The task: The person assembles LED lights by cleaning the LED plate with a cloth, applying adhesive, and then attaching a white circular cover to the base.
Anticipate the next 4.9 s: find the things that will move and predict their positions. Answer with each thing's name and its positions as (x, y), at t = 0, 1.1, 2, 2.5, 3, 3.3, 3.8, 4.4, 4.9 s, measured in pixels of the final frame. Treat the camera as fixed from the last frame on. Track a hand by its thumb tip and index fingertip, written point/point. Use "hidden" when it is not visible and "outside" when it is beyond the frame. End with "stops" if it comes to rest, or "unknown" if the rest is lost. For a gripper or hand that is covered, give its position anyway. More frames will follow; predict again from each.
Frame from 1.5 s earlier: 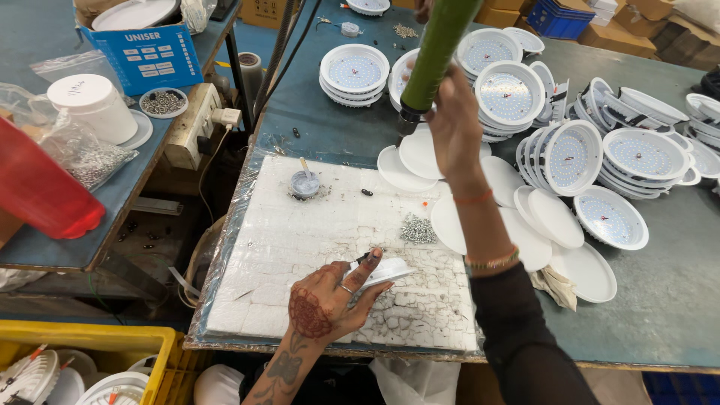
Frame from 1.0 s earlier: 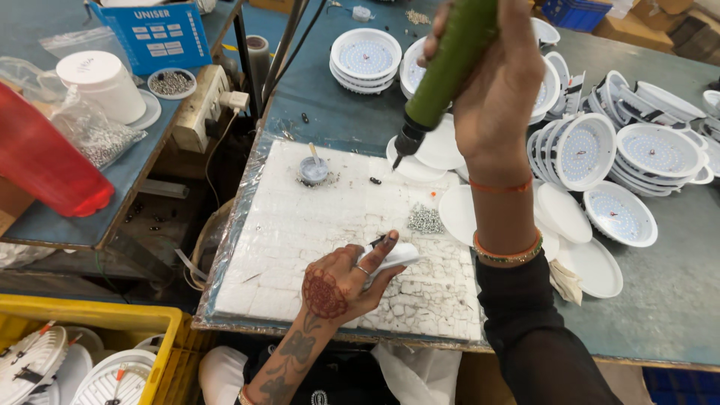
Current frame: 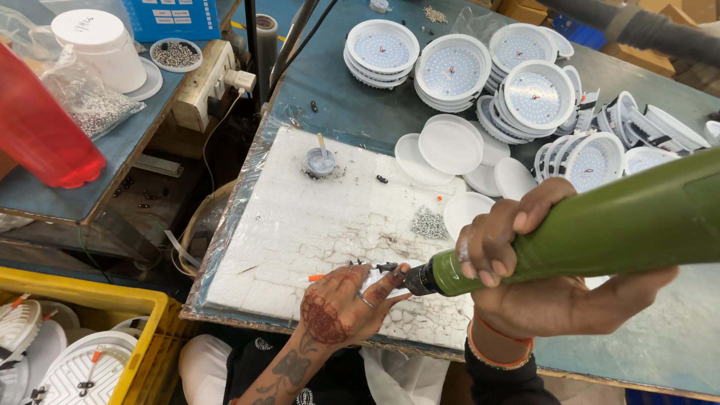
green electric screwdriver: (585, 231) (615, 198) hidden hidden (514, 176) (540, 145) outside stops
assembled white LED light: (380, 281) (384, 287) (202, 313) outside outside outside hidden hidden hidden
left hand: (399, 298)/(401, 264) (375, 302)/(380, 285) (189, 352)/(141, 337) outside outside outside (207, 245)/(194, 233) (275, 242)/(263, 222) (271, 234)/(266, 221)
right hand: (687, 280)/(527, 237) (686, 237)/(547, 224) unknown

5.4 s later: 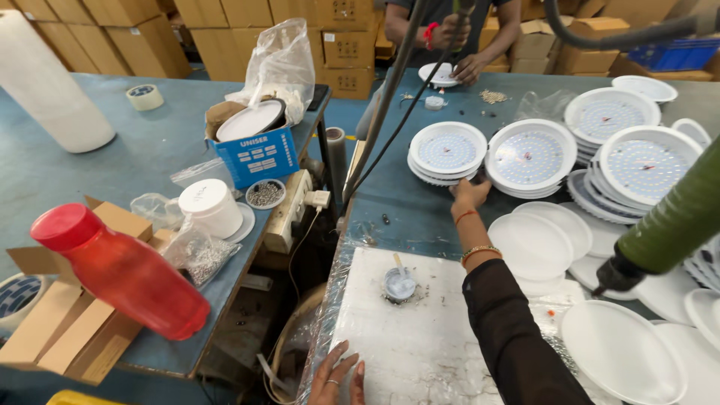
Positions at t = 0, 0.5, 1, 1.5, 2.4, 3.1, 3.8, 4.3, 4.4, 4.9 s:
round LED light base: (448, 149) (440, 176) (439, 201) (456, 272) outside (473, 396) (473, 400) stops
stack of LED light bases: (443, 175) (435, 209) (436, 231) stops
cream cleaning cloth: outside outside outside outside outside outside outside (464, 401) (467, 391) (454, 365)
left hand: (359, 364)/(355, 358) (362, 356)/(358, 349) (362, 348)/(360, 343) (361, 348)/(360, 340) (427, 347)/(419, 330) (427, 343)/(417, 331) (426, 349)/(418, 338) (427, 356)/(420, 342) stops
right hand: (461, 164)/(481, 159) (455, 190)/(457, 185) (472, 193)/(476, 197) (495, 259)/(489, 251) outside outside outside outside/(455, 370) outside/(456, 388) (477, 394)/(443, 366)

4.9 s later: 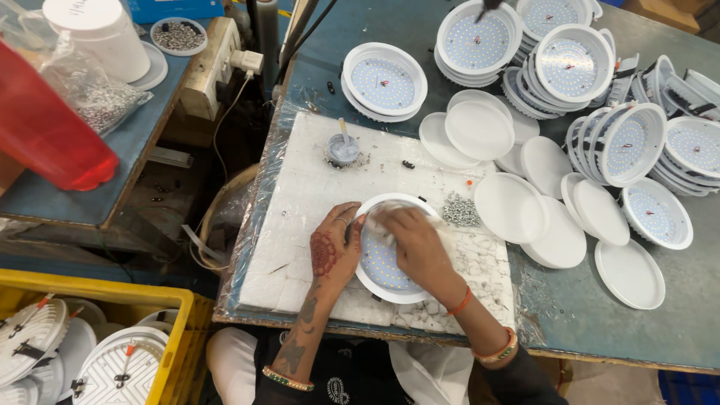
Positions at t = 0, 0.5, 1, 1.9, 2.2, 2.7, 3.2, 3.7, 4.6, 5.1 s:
cream cleaning cloth: (388, 218) (437, 223) (414, 257) (409, 208) (420, 243) (405, 209) (433, 237) (392, 268) (422, 216) (446, 221)
left hand: (361, 215)/(360, 206) (363, 214)/(360, 207) (361, 215)/(359, 207) (358, 214)/(358, 205) (357, 212)/(358, 203) (357, 228)/(359, 205) (295, 229)/(333, 191) (355, 211)/(376, 211) (399, 214)/(388, 161) (460, 268)/(457, 224)
right hand: (401, 245)/(376, 224) (450, 235)/(419, 227) (432, 283)/(407, 256) (406, 236)/(376, 223) (435, 248)/(411, 235) (410, 214)/(391, 195) (437, 239)/(439, 217) (467, 301)/(395, 239) (482, 317)/(427, 238) (522, 245)/(460, 194)

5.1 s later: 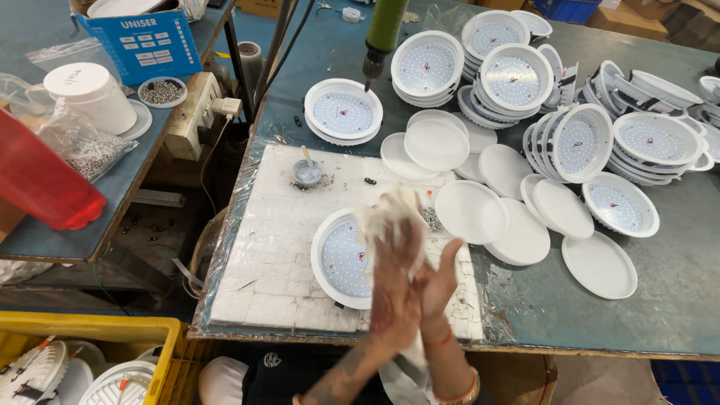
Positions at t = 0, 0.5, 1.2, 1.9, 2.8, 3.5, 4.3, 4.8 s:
cream cleaning cloth: (391, 225) (379, 267) (396, 258) (454, 265) (381, 305) (377, 295) (456, 266) (371, 285)
left hand: (418, 270)/(410, 229) (377, 244)/(382, 206) (424, 334)/(390, 249) (361, 301)/(372, 217) (444, 340)/(472, 327) (442, 342)/(449, 292) (314, 327)/(374, 253) (440, 376)/(454, 317)
right hand: (464, 240)/(411, 201) (466, 244)/(423, 194) (403, 263)/(381, 249) (474, 210)/(448, 210) (442, 295)/(415, 243) (426, 284)/(405, 248) (466, 236)/(439, 222) (393, 288)/(377, 274)

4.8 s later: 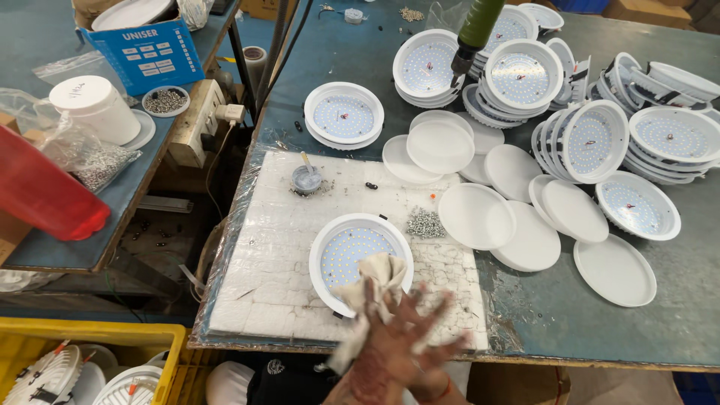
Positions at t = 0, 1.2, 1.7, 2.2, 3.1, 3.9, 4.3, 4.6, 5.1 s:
cream cleaning cloth: (369, 295) (420, 286) (381, 332) (403, 316) (407, 314) (389, 329) (399, 293) (422, 286) (410, 291)
left hand: (440, 392)/(454, 330) (281, 329)/(340, 255) (284, 317)/(354, 260) (341, 376)/(375, 264) (353, 377)/(391, 276) (306, 346)/(360, 261) (375, 374)/(367, 265) (351, 401)/outside (325, 306)/(337, 303)
right hand: (393, 297)/(377, 283) (437, 272)/(429, 250) (390, 336)/(380, 312) (400, 288)/(389, 285) (414, 314)/(402, 290) (395, 336)/(387, 314) (407, 288)/(398, 278) (429, 275)/(432, 269) (420, 275)/(425, 268)

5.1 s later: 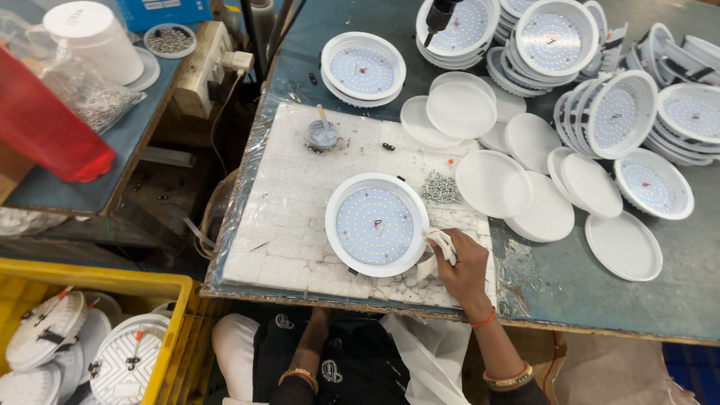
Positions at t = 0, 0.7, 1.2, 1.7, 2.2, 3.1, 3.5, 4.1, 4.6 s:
cream cleaning cloth: (436, 249) (428, 252) (508, 245) (579, 242) (613, 245) stops
white circular cover: (493, 183) (493, 183) (493, 183) (493, 183) (493, 183) (494, 180) (451, 213) (420, 238) (410, 244)
left hand: (331, 266)/(342, 265) (342, 265)/(356, 262) (317, 265)/(316, 263) (315, 262)/(327, 259) (313, 300)/(328, 289) (341, 212)/(311, 183) (388, 219)/(386, 181) (377, 248)/(354, 189) (352, 277)/(367, 203)
right hand: (432, 240)/(437, 233) (429, 237)/(433, 231) (525, 223)/(532, 207) (586, 246)/(601, 224) (534, 186)/(543, 170) (534, 166)/(532, 154) (511, 196)/(513, 183) (462, 239)/(465, 219) (438, 249)/(448, 201)

